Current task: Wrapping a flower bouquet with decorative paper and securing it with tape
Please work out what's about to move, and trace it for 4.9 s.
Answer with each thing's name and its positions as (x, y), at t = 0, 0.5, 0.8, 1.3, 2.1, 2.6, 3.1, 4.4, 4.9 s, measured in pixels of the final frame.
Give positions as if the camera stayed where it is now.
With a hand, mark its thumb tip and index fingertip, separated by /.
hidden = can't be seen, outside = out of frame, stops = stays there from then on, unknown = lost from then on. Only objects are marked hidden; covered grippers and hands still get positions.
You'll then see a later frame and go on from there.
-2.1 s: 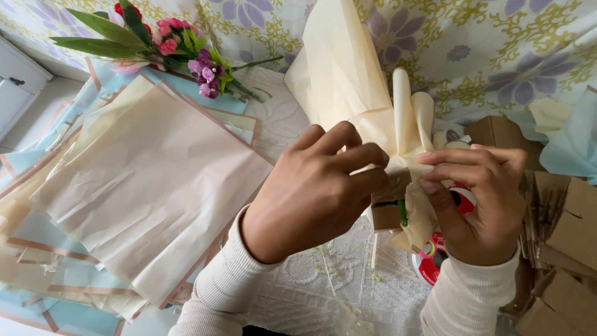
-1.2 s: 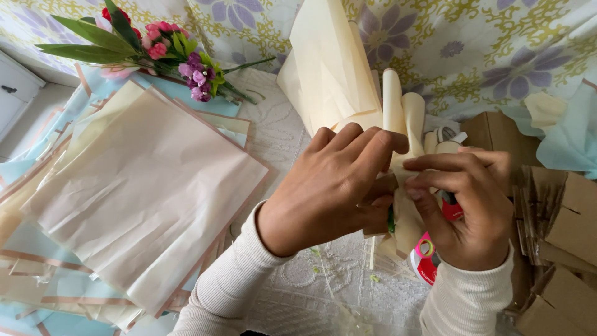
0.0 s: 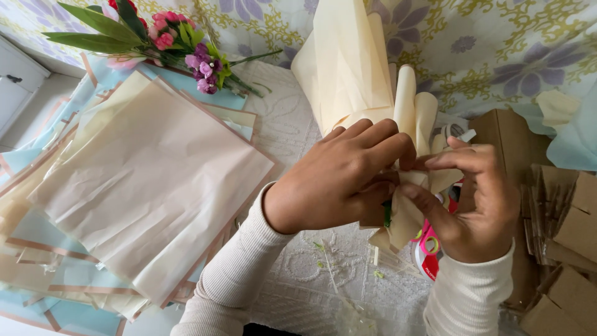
flower bouquet wrapped in cream paper: (382, 126) (344, 176) (314, 177) (346, 144) (352, 140) (344, 143) (348, 141) (346, 138) (333, 136)
left hand: (388, 189)/(406, 169) (314, 264)/(291, 182) (318, 260)/(265, 204) (340, 222)/(292, 172) (341, 221)/(312, 178) (329, 203)/(310, 177) (321, 196)/(314, 174) (404, 193)/(409, 152) (359, 176)/(369, 123)
right hand: (406, 186)/(435, 163) (449, 163)/(464, 151) (465, 157)/(478, 147) (479, 135)/(490, 133) (451, 123)/(438, 113) (415, 141)/(410, 138) (408, 152)/(405, 146) (409, 136)/(408, 133) (388, 124)/(384, 122)

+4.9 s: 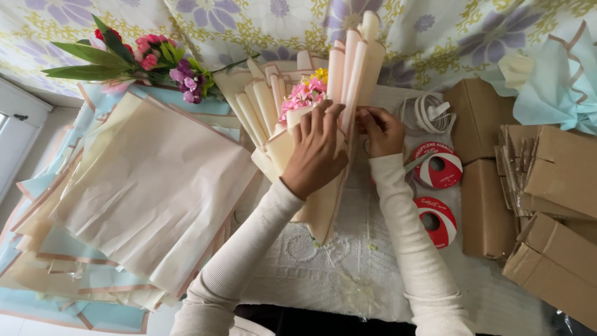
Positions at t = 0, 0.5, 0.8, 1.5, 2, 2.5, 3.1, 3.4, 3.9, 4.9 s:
flower bouquet wrapped in cream paper: (312, 126) (265, 130) (259, 127) (259, 126) (257, 128) (254, 129) (256, 131) (246, 126) (247, 129) (266, 129)
left hand: (340, 159)/(341, 109) (268, 163)/(261, 133) (256, 122)/(241, 101) (253, 111)/(251, 106) (252, 109)/(245, 107) (251, 112)/(247, 112) (262, 125)/(257, 124) (260, 145)/(257, 140) (250, 129)/(246, 114) (249, 103)/(245, 94)
right hand: (361, 108)/(358, 107) (279, 124)/(283, 108) (267, 124)/(273, 109) (263, 123)/(263, 106) (260, 124)/(256, 107) (272, 115)/(257, 99) (256, 106)/(251, 97) (253, 100)/(240, 85) (262, 114)/(264, 105) (282, 126)/(281, 113)

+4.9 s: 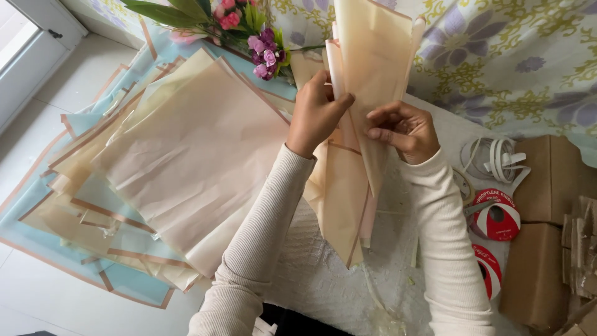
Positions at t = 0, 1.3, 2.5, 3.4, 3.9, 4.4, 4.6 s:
flower bouquet wrapped in cream paper: (353, 131) (352, 128) (352, 132) (372, 143) (418, 157) stops
left hand: (346, 98)/(341, 86) (351, 97)/(346, 86) (349, 93)/(344, 83) (400, 102)/(407, 90) (423, 216)/(417, 135) (442, 244)/(461, 201) (430, 223)/(445, 182)
right hand: (371, 132)/(375, 118) (355, 133)/(354, 120) (350, 112)/(376, 89) (462, 132)/(448, 131) (495, 175)/(441, 153) (461, 176)/(450, 163) (477, 167)/(453, 150)

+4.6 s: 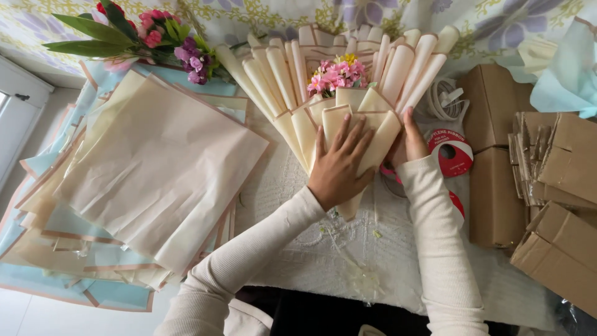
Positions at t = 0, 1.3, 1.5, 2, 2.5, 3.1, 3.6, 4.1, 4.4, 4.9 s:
roll of clear yellowish tape: hidden hidden hidden (413, 141) (457, 107) (368, 134) (379, 146) (374, 150) (378, 148) (360, 133)
left hand: (374, 171)/(374, 129) (381, 164)/(386, 131) (380, 164)/(385, 131) (378, 151)/(374, 119) (337, 131)/(342, 126) (356, 150)/(366, 143) (359, 174)/(368, 164) (354, 172)/(365, 164) (360, 177)/(374, 164) (350, 163)/(360, 158)
right hand: (404, 109)/(386, 100) (392, 100)/(415, 92) (407, 92)/(426, 90) (407, 150)/(415, 139) (472, 135)/(473, 130) (355, 173)/(370, 163) (356, 157)/(425, 133) (355, 159)/(411, 135) (359, 181)/(409, 143) (341, 169)/(386, 123)

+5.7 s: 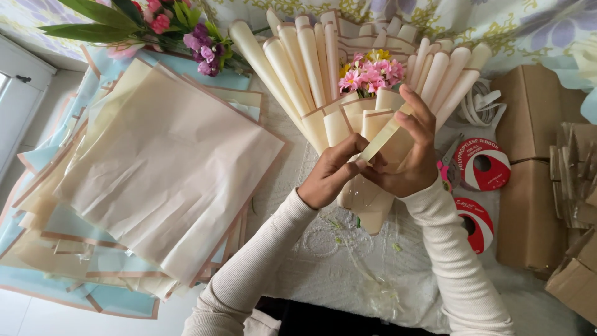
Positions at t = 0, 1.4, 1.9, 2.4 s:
roll of clear yellowish tape: (384, 136) (369, 155) (366, 141) (374, 156)
left hand: (366, 160)/(378, 159) (353, 148)/(355, 158) (391, 185)/(347, 97) (387, 188)/(379, 122)
right hand: (352, 160)/(400, 115) (387, 164)/(391, 145) (375, 172)/(392, 157) (404, 162)/(402, 147)

